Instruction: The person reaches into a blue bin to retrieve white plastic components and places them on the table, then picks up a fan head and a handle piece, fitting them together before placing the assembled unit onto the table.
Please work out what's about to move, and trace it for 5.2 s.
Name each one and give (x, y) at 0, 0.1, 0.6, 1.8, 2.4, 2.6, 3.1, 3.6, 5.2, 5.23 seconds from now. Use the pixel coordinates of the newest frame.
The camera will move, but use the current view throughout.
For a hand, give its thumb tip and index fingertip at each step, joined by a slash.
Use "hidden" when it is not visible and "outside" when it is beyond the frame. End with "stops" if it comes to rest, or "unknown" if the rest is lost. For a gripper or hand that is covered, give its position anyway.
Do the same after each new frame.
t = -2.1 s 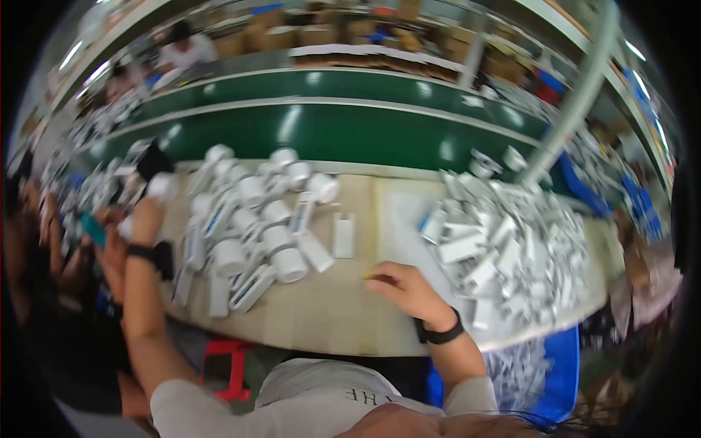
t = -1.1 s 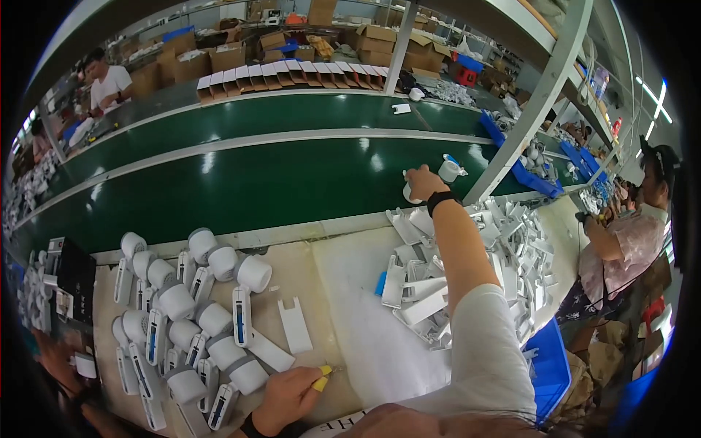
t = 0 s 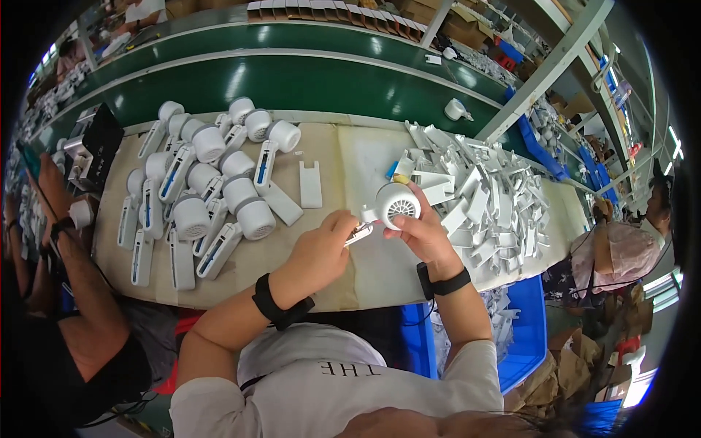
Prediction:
white handheld fan with blue battery: (394, 208) (395, 216) (399, 214) (388, 233) (358, 194) (347, 193) (310, 180) (316, 194) (307, 206) (307, 206)
white plastic handle cover: hidden hidden hidden (432, 194) (420, 198) (421, 199) (386, 252) (378, 233) (353, 243) (352, 243)
left hand: (349, 250)/(355, 225) (347, 248)/(350, 219) (356, 225)/(363, 228) (361, 264)/(356, 247) (343, 209)/(359, 215) (335, 208)/(350, 207) (317, 198)/(327, 189) (322, 207)/(328, 195) (325, 216)/(327, 191) (325, 216)/(327, 192)
right hand: (405, 215)/(397, 177) (398, 235)/(401, 181) (407, 236)/(407, 181) (395, 255)/(386, 203) (434, 206)/(425, 187) (436, 204)/(425, 191) (404, 233)/(400, 212) (375, 238)/(387, 200) (348, 255)/(355, 218) (348, 255)/(355, 218)

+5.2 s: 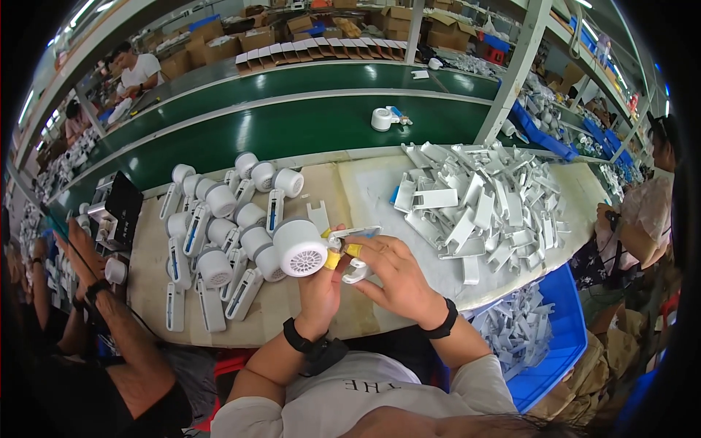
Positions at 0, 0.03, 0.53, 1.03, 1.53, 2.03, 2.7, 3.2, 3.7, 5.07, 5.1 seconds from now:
white handheld fan with blue battery: (308, 245) (308, 245) (312, 236) (310, 241) (317, 228) (272, 217) (292, 232) (278, 226) (280, 227) (281, 242) (282, 243)
white plastic handle cover: (357, 272) (357, 271) (371, 251) (350, 260) (361, 266) (322, 231) (337, 237) (324, 221) (323, 226) (341, 259) (342, 261)
left hand: (331, 251)/(331, 228) (331, 251)/(331, 228) (335, 244)/(336, 225) (331, 251)/(327, 234) (338, 249)/(338, 223) (285, 218)/(295, 208) (311, 233)/(315, 220) (284, 223)/(301, 213) (277, 226)/(296, 214) (301, 247)/(311, 228) (300, 247)/(311, 229)
right hand: (358, 283)/(356, 249) (358, 283)/(356, 249) (372, 267)/(366, 231) (354, 266)/(352, 226) (371, 276)/(387, 258) (342, 266)/(351, 210) (353, 254)/(356, 220) (353, 251)/(360, 233) (362, 235)/(351, 238) (357, 263)/(360, 254) (357, 265)/(363, 257)

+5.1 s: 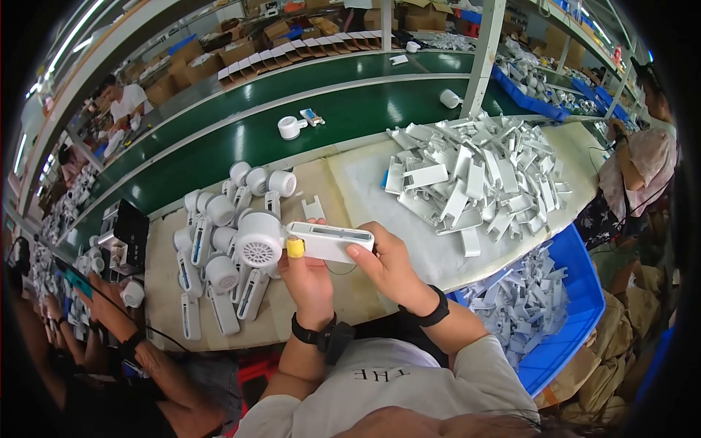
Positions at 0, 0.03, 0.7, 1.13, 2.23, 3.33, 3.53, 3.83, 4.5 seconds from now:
white handheld fan with blue battery: (274, 240) (275, 240) (146, 229) hidden hidden hidden hidden hidden hidden
white handheld fan with blue battery: (294, 126) (294, 126) (294, 126) (294, 126) (367, 165) (374, 171) (373, 178) (377, 175) (373, 184)
left hand: (292, 241)/(301, 223) (292, 242)/(301, 224) (150, 236)/(147, 238) (179, 182)/(174, 178) (341, 154)/(344, 141) (350, 211)/(360, 203) (359, 220)/(367, 220) (363, 219)/(370, 219) (359, 213)/(363, 212)
right hand: (348, 249)/(351, 241) (348, 251)/(354, 243) (362, 263)/(357, 250) (356, 253)/(349, 243) (372, 210)/(392, 161) (413, 204)/(401, 152) (414, 216)/(395, 156) (423, 208)/(397, 154) (417, 199)/(401, 174)

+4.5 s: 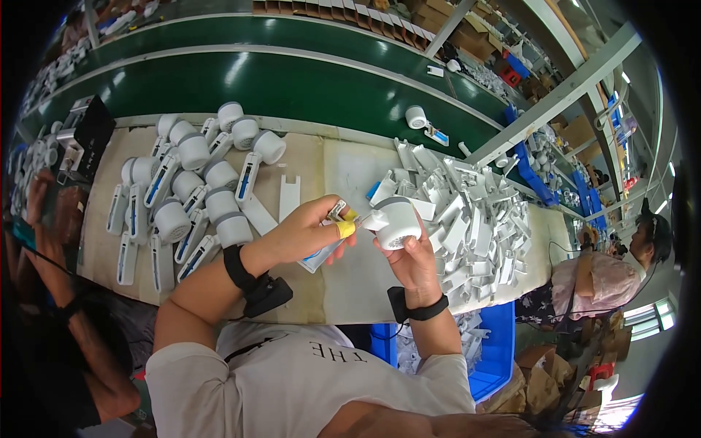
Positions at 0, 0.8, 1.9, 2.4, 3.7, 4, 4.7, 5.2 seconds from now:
white handheld fan with blue battery: (389, 223) (381, 218) (388, 216) (381, 216) (302, 174) (305, 174) (305, 195) (306, 196)
white plastic handle cover: hidden hidden hidden hidden (407, 202) (329, 249) (348, 223) (336, 240)
left hand: (350, 228)/(352, 226) (349, 213)/(350, 213) (354, 232)/(352, 231) (348, 237)/(346, 230) (320, 192)/(331, 183) (323, 189)/(333, 183) (321, 209)/(327, 189) (322, 221)/(326, 196)
right hand: (410, 240)/(401, 201) (402, 229)/(386, 207) (402, 235)/(408, 188) (392, 239)/(397, 188) (405, 213)/(413, 188) (338, 263)/(343, 226) (354, 238)/(368, 202) (349, 252)/(353, 219)

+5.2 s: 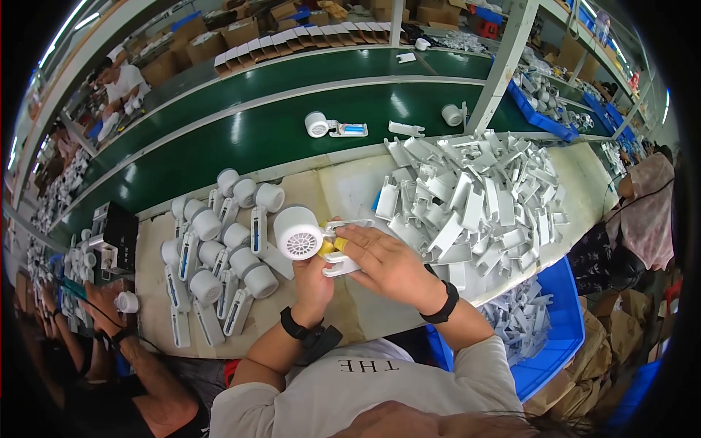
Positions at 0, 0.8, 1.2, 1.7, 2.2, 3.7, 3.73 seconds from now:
white handheld fan with blue battery: (307, 233) (308, 235) (310, 239) (306, 237) (288, 240) (172, 233) (167, 234)
white plastic handle cover: (342, 265) (342, 265) (344, 262) (346, 252) (342, 252) (211, 251) (202, 257)
left hand: (329, 251)/(326, 227) (329, 256)/(326, 231) (330, 259)/(323, 232) (323, 249)/(324, 232) (316, 248)/(314, 226) (172, 241)/(190, 229) (163, 244)/(185, 231)
right hand: (358, 272)/(346, 243) (361, 272)/(345, 243) (351, 277)/(349, 240) (357, 264)/(352, 228) (352, 264)/(351, 237) (281, 170)/(282, 150) (283, 160)/(283, 138)

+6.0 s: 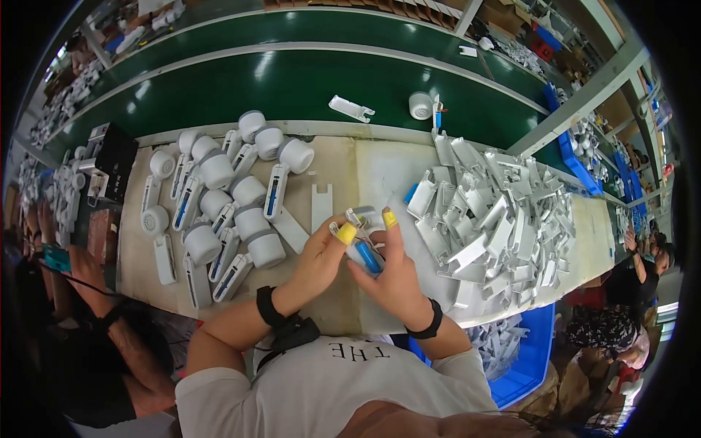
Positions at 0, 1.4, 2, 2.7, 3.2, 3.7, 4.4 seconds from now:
white handheld fan with blue battery: (365, 235) (412, 238) (373, 242) (283, 215) (294, 199) (302, 209) (301, 208)
white handheld fan with blue battery: (425, 107) (425, 107) (425, 107) (352, 84) (355, 99) stops
white plastic handle cover: hidden hidden hidden hidden (380, 256) (350, 269) (379, 240)
left hand: (344, 229)/(355, 221) (357, 256)/(356, 243) (344, 262)/(341, 253) (276, 223)/(284, 210) (297, 220)/(307, 203) (325, 234)/(326, 211) (318, 229)/(324, 209)
right hand: (356, 263)/(389, 212) (409, 264)/(410, 219) (368, 245)/(347, 214) (385, 136)/(369, 112) (378, 269)/(367, 240) (352, 272)/(348, 241) (357, 276)/(359, 218)

